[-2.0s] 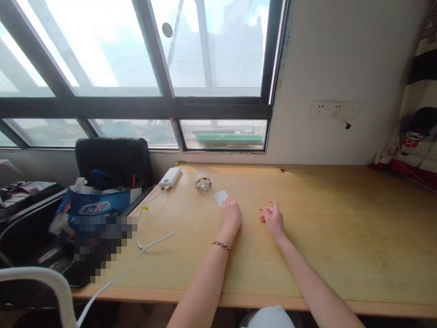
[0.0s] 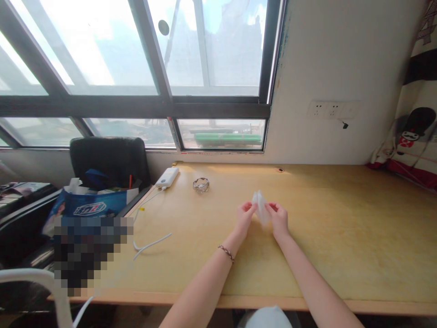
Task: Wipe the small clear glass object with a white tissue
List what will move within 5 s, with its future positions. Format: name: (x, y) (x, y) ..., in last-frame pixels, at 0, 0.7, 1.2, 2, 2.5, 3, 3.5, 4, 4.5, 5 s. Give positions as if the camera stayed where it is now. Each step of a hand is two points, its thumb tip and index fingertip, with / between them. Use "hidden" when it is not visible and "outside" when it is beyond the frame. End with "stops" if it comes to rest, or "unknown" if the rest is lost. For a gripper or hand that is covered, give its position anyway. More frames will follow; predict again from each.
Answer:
white tissue: (260, 207) (265, 205) (262, 207) (270, 205) (263, 209) (266, 212) (267, 212) (269, 210) (266, 216) (266, 215)
small clear glass dish: (201, 185) (201, 185) (201, 185) (252, 194) (255, 200) (261, 208) stops
left hand: (257, 205)/(259, 206) (245, 198)/(244, 204) (200, 187)/(194, 191) (249, 200)/(251, 203) (258, 207)/(252, 204) (265, 220)/(263, 211) (268, 217)/(260, 198) (260, 209)/(258, 200) (267, 214)/(265, 203) (262, 210)/(264, 209)
right hand: (267, 205)/(268, 205) (268, 205)/(269, 201) (268, 206)/(268, 202) (279, 199)/(270, 197) (265, 206)/(265, 202) (269, 206)/(268, 202) (268, 204)/(267, 212) (268, 203)/(268, 209) (266, 208)/(266, 212) (267, 206)/(267, 206)

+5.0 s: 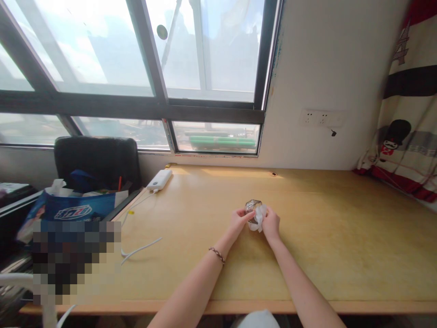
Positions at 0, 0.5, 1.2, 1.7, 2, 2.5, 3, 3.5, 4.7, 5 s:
white tissue: (258, 219) (259, 218) (260, 217) (261, 214) (260, 214) (263, 212) (262, 210) (266, 209) stops
left hand: (255, 213)/(257, 212) (252, 211)/(255, 216) (251, 209)/(254, 214) (250, 208)/(254, 219) (252, 212)/(254, 222) (259, 220)/(258, 209) (259, 219)/(256, 214) (258, 218)/(257, 212) (262, 222)/(257, 213) (262, 221)/(257, 211)

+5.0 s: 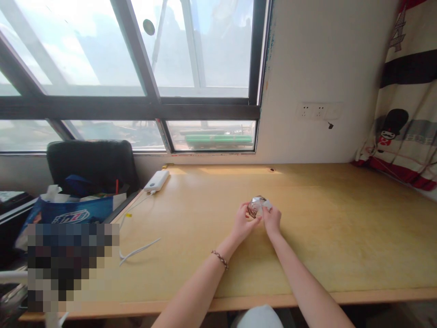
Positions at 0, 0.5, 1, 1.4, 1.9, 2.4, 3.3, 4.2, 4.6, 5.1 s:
white tissue: (264, 206) (263, 206) (263, 206) (260, 204) (267, 205) (259, 204) (245, 202) (249, 208) (248, 207) (253, 209)
small clear glass dish: (256, 207) (254, 206) (255, 208) (252, 205) (246, 202) (251, 205) (256, 208) stops
left hand: (260, 217)/(255, 207) (260, 217)/(250, 211) (259, 216)/(253, 209) (258, 216)/(250, 209) (244, 203)/(246, 207) (245, 203)/(250, 210) (240, 205)/(239, 195) (259, 217)/(259, 224) (263, 223)/(266, 220) (263, 220)/(263, 213)
right hand: (264, 207)/(260, 207) (260, 204)/(256, 209) (265, 209)/(262, 203) (256, 204)/(253, 206) (266, 202)/(256, 201) unknown

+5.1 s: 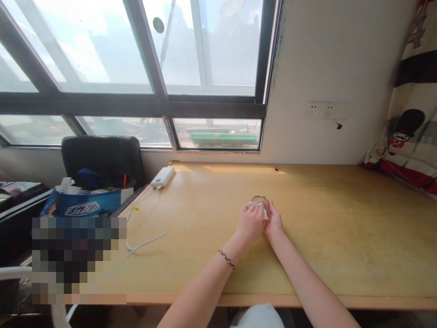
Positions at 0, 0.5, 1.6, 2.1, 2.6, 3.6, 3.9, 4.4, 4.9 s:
white tissue: (257, 208) (261, 214) (255, 214) (253, 200) (247, 199) (245, 196) (246, 198) (245, 195) (261, 204)
left hand: (266, 219)/(266, 212) (262, 221)/(269, 214) (250, 203)/(257, 204) (258, 210)/(252, 200) (254, 208)/(256, 198) (252, 207)/(257, 200) (249, 203)/(253, 197) (246, 201)/(251, 195) (268, 224)/(277, 215)
right hand: (269, 201)/(263, 204) (271, 201)/(265, 202) (274, 198)/(267, 195) (270, 198)/(260, 192) (274, 197)/(269, 194) (272, 196)/(266, 194) (270, 197)/(265, 195) (261, 201)/(256, 198) (268, 201)/(261, 201)

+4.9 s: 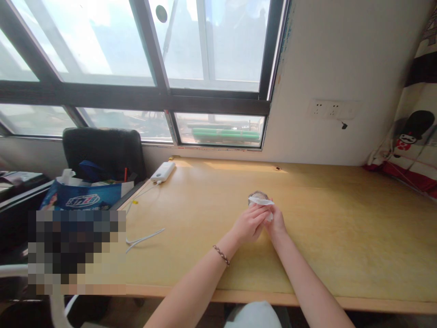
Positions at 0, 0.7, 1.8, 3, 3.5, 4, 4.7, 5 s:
white tissue: (262, 202) (243, 194) (250, 195) (257, 198) (256, 197) (259, 213) (262, 204) (263, 210)
small clear glass dish: (259, 201) (253, 208) (259, 206) (274, 205) (267, 211) (265, 213) stops
left hand: (268, 223)/(277, 214) (247, 201)/(252, 194) (245, 199)/(254, 194) (266, 220)/(271, 205) (255, 208)/(262, 199) (253, 202)/(266, 205) (257, 204)/(265, 203) (252, 201)/(268, 209)
right hand: (268, 200)/(262, 200) (260, 201)/(258, 199) (269, 201)/(266, 199) (282, 202)/(278, 204) (272, 201)/(272, 208) unknown

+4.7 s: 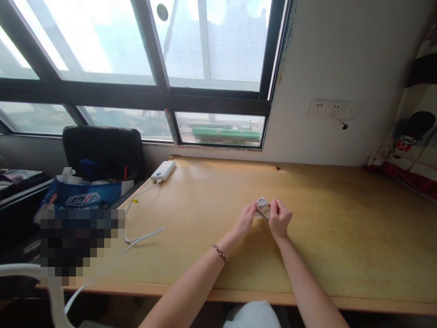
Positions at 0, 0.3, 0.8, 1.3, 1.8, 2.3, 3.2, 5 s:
white tissue: (262, 204) (263, 210) (246, 197) (246, 194) (243, 195) (243, 190) (240, 194) (262, 199)
small clear glass dish: (264, 209) (263, 210) (247, 204) (247, 202) (247, 200) (248, 199) (246, 200) (273, 208)
left hand: (257, 204)/(265, 203) (252, 201)/(268, 209) (241, 196)/(244, 196) (244, 195)/(247, 191) (242, 194)/(250, 194) (254, 207)/(247, 189) (237, 190)/(249, 195) (271, 229)/(268, 202)
right hand: (274, 202)/(271, 211) (277, 203)/(271, 212) (254, 206)/(249, 205) (249, 209)/(245, 208) (248, 213)/(245, 209) (257, 203)/(248, 202) (249, 213)/(242, 208) (276, 203)/(272, 201)

